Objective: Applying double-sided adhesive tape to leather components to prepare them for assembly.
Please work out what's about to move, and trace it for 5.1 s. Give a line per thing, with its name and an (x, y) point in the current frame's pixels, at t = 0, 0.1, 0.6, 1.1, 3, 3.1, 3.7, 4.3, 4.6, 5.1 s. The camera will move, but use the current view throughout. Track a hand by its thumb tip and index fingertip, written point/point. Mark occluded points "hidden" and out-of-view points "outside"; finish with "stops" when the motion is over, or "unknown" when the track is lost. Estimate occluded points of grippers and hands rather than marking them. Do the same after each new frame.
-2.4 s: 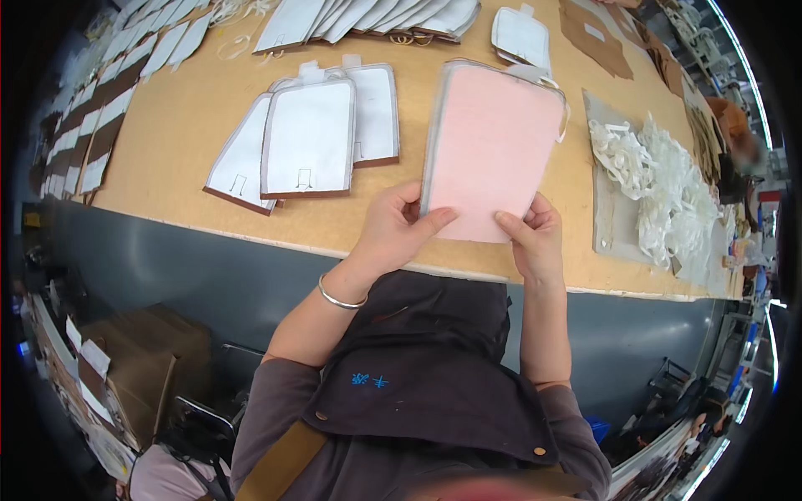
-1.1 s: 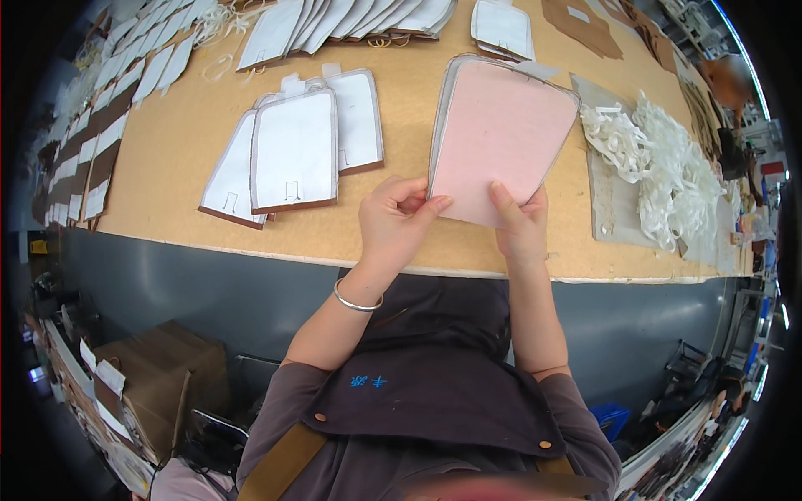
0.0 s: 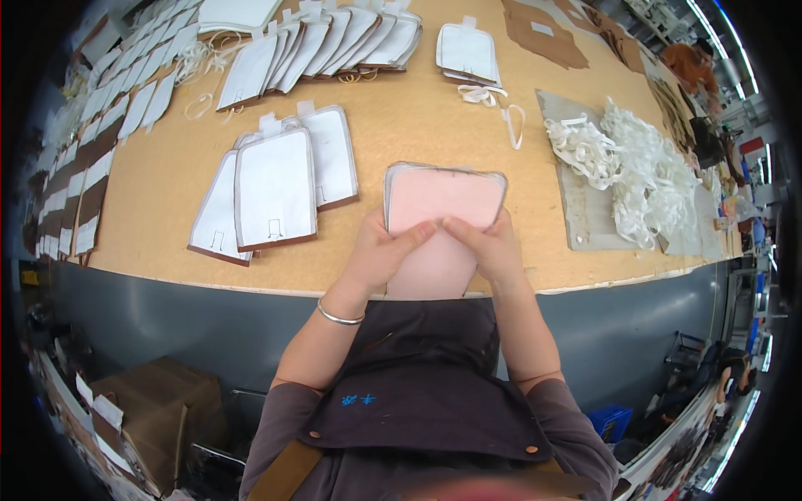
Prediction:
pink card template: (441, 223) (439, 221) (441, 262) (450, 259) (429, 289) (429, 290) (438, 287) (465, 251) (480, 230) (488, 253)
white-backed brown leather panel: (441, 215) (439, 215) (444, 249) (452, 249) (433, 271) (432, 270) (447, 271) (456, 204) (474, 251) (488, 264)
left hand: (431, 226)/(433, 203) (432, 225)/(425, 199) (438, 239)/(447, 207) (426, 238)/(414, 205) (405, 282)/(412, 267) (406, 282)/(414, 265) (416, 282)/(438, 258) (469, 275)/(488, 246) (457, 250)/(459, 221) (464, 279)/(467, 261)
right hand: (450, 221)/(455, 186) (439, 217)/(456, 184) (454, 241)/(461, 210) (482, 236)/(490, 213) (467, 270)/(473, 244) (468, 268)/(474, 243) (470, 272)/(477, 245) (510, 229)/(517, 197) (512, 261)/(507, 242) (507, 256)/(513, 258)

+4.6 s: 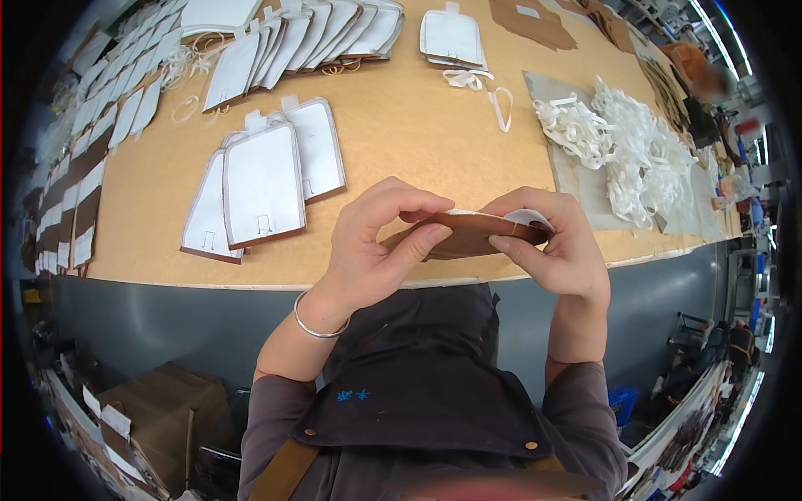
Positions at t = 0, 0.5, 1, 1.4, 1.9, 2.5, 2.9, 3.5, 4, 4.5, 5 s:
pink card template: (466, 213) (467, 238) (449, 246) (452, 233) hidden hidden hidden hidden (432, 245) (434, 256) (433, 251)
white-backed brown leather panel: (461, 235) (476, 247) (461, 249) (461, 242) (455, 246) (450, 244) (430, 245) (448, 241) (446, 232) (432, 253) (429, 253)
left hand: (443, 235)/(443, 205) (451, 264)/(453, 246) (440, 244)/(449, 233) (431, 246)/(440, 232) (422, 250)/(432, 237) (423, 237)/(428, 224) (419, 222)/(423, 218) (431, 214)/(439, 213) (382, 190)/(385, 169) (413, 225)/(396, 181) (408, 230)/(388, 186)
right hand: (502, 244)/(495, 224) (495, 238)/(502, 241) (483, 232)/(490, 236) (475, 223)/(483, 227) (470, 227)/(479, 233) (457, 221)/(467, 230) (445, 216)/(458, 225) (466, 243)/(479, 225) (474, 268)/(483, 259) (458, 208)/(465, 181) (476, 209)/(469, 207)

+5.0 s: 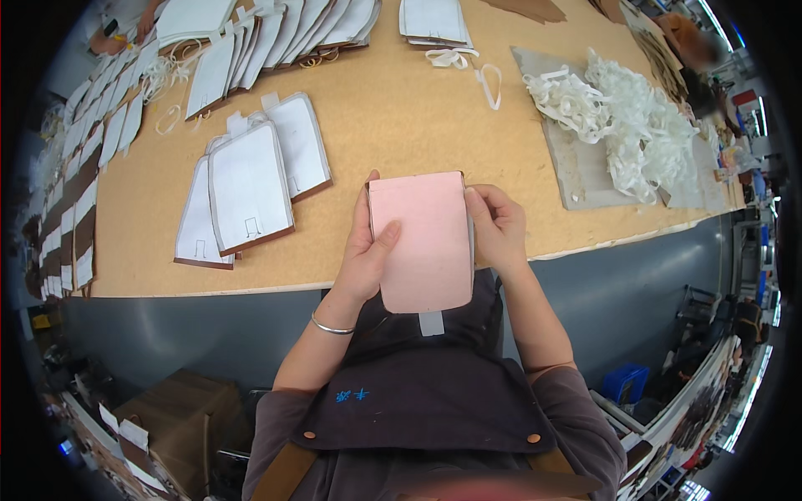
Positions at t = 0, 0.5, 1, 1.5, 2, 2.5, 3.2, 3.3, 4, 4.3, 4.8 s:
pink card template: (421, 243) (424, 248) (420, 257) (524, 227) (518, 208) (514, 200) stops
white-backed brown leather panel: (424, 242) (430, 244) (433, 247) (427, 241) (424, 241) (441, 59) (413, 16) stops
white double-sided tape strip: (450, 58) (450, 58) (450, 58) (450, 58) (450, 58) (450, 58) (450, 58) (451, 57) (465, 200) (448, 199) (415, 200)
left hand: (398, 221)/(375, 176) (411, 237)/(396, 187) (390, 211)/(394, 203) (373, 210)/(372, 193) (399, 199)/(398, 161) (375, 62)/(373, 53) (427, 69)/(423, 51) (429, 72)/(429, 53) (422, 212)/(432, 211) (369, 217)/(371, 211) (308, 187)/(314, 177)
right hand: (468, 193)/(461, 191) (460, 200)/(459, 192) (450, 219)/(454, 201) (596, 177)/(597, 166) (545, 167)/(552, 158) (528, 175)/(535, 167) (519, 176)/(523, 173) (520, 176)/(524, 174) (484, 204)/(481, 192) (517, 182)/(510, 178) (530, 235)/(521, 226)

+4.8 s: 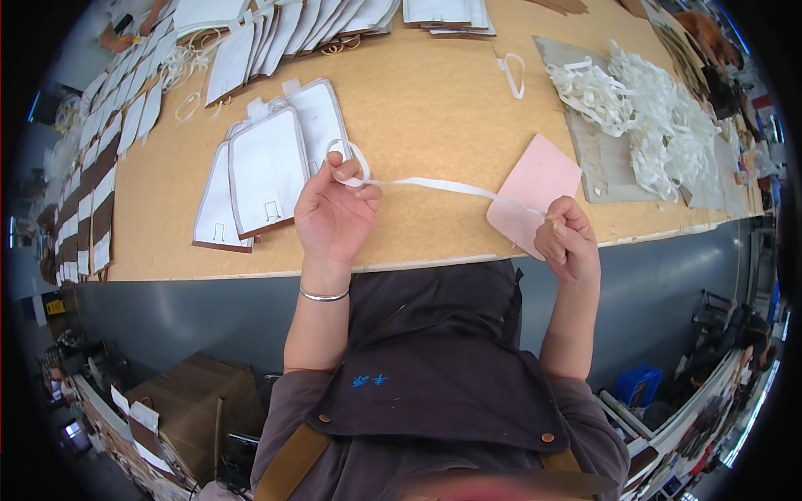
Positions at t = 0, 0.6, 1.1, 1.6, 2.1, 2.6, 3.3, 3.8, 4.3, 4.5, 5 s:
pink card template: (535, 194) (535, 194) (535, 194) (528, 211) (495, 200) (440, 218) (457, 213) (450, 216) (449, 217) (474, 212) (497, 206)
white double-sided tape strip: (439, 185) (430, 208) (594, 309) (511, 257) (556, 257) (420, 206) (439, 202) (434, 205) (439, 208) (472, 204) (506, 196)
left hand: (330, 171)/(336, 160) (307, 168)/(323, 183) (323, 153)/(343, 170) (555, 187)/(557, 154) (454, 191)/(445, 162) (441, 210)/(435, 192) (444, 214)/(433, 193) (443, 214)/(432, 199) (441, 216)/(438, 208) (436, 222)/(437, 218) (427, 219)/(424, 213)
right hand: (553, 227)/(544, 217) (601, 223)/(581, 214) (720, 290)/(723, 289) (510, 263)/(497, 252) (563, 257)/(557, 255) (439, 204)/(454, 205) (458, 195)/(470, 201) (455, 201)/(471, 201) (457, 197)/(471, 203) (522, 183)/(532, 197) (569, 185)/(576, 195)

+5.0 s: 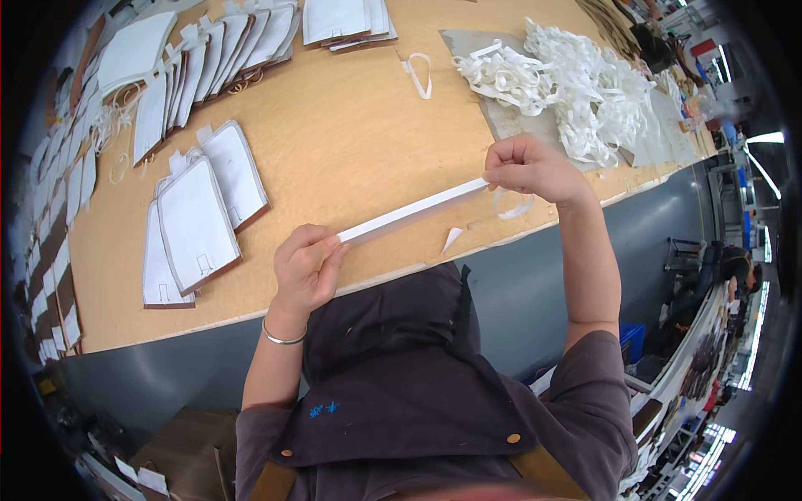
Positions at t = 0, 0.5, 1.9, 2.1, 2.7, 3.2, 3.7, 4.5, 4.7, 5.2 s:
pink card template: (411, 218) (410, 221) (426, 206) (378, 225) (342, 240) (327, 246) (330, 264) (240, 267) stops
white double-sided tape strip: (414, 208) (416, 211) (471, 174) (402, 190) (350, 215) (328, 225) (360, 237) (247, 254) stops
left hand: (345, 244)/(338, 241) (346, 240)/(339, 239) (402, 206)/(444, 175) (336, 225)/(321, 184) (298, 248)/(257, 215) (283, 256)/(242, 230) (320, 250)/(332, 230) (181, 284)/(169, 262) (184, 281)/(172, 263) (185, 278)/(173, 262)
right hand: (488, 178)/(497, 186) (490, 180)/(500, 186) (496, 185)/(499, 199) (487, 192)/(489, 208) (437, 208)/(441, 227) (414, 218)/(417, 236) (371, 229)/(374, 250) (331, 240)/(342, 250) (332, 239)/(343, 249) (342, 228)/(349, 222)

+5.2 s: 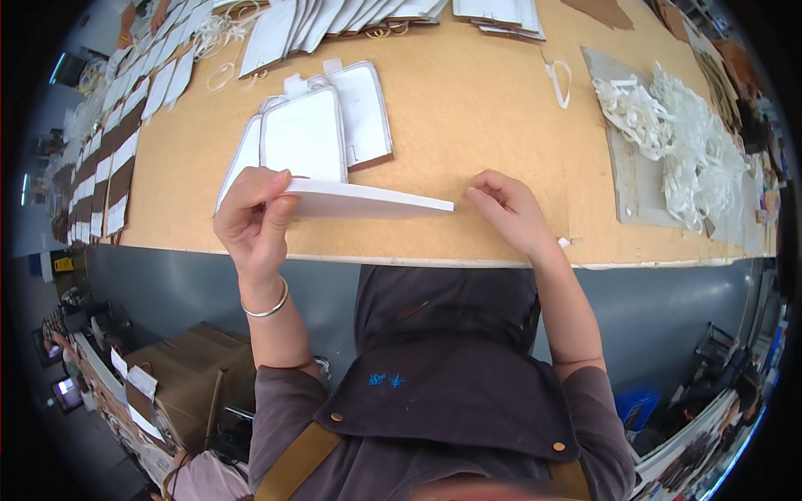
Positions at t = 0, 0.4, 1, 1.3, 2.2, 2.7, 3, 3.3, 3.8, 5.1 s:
pink card template: (361, 203) (410, 189) (572, 178) (600, 199) (505, 207) (465, 226) (466, 230) (471, 221) stops
white double-sided tape strip: (370, 193) (393, 152) (563, 176) (592, 197) hidden hidden hidden hidden hidden hidden
white-backed brown leather panel: (303, 140) (303, 140) (296, 96) (466, 201) (471, 209) stops
left hand: (296, 197)/(288, 176) (336, 209)/(307, 134) (322, 174)/(317, 152) (479, 272)/(490, 252) (448, 224)/(440, 182) (434, 244)/(417, 203) (440, 246)/(424, 201) (444, 238)/(430, 197) (444, 235)/(429, 196) (449, 227)/(431, 192)
right hand: (463, 202)/(469, 198) (424, 230)/(425, 204) (576, 207)/(552, 188) (602, 229)/(576, 209) (502, 243)/(498, 219) (505, 242)/(513, 214) (501, 243)/(512, 220) (509, 227)/(518, 209) (508, 224)/(517, 208) (509, 219)/(521, 206)

